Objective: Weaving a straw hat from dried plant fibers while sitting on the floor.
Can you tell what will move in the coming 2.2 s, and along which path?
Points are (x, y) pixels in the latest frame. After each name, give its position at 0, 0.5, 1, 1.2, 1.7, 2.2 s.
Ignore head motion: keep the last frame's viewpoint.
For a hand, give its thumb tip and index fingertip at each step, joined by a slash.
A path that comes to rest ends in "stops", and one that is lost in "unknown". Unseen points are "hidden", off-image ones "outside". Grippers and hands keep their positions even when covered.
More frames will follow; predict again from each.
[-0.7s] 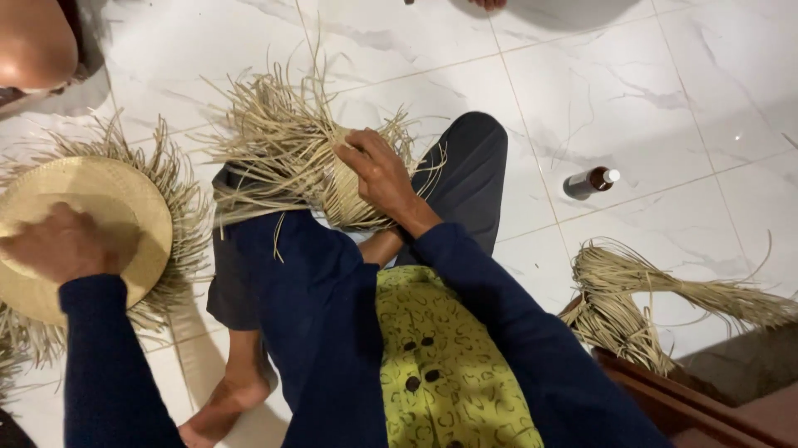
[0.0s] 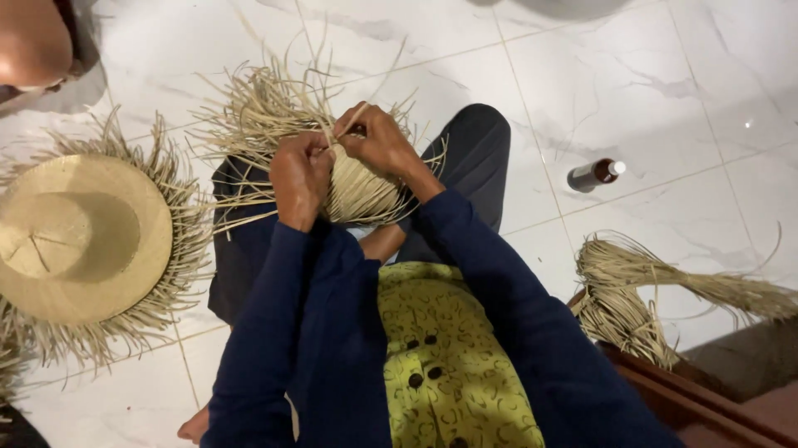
left hand: (330, 155)/(326, 146) (320, 156)/(317, 158) (319, 172)/(316, 174) (312, 161)/(313, 164) (312, 128)/(306, 140) (328, 155)/(321, 144)
right hand: (344, 144)/(337, 136) (349, 145)/(340, 141) (348, 144)/(332, 144) (352, 146)/(332, 147) (337, 152)/(330, 152) (332, 137)/(334, 131)

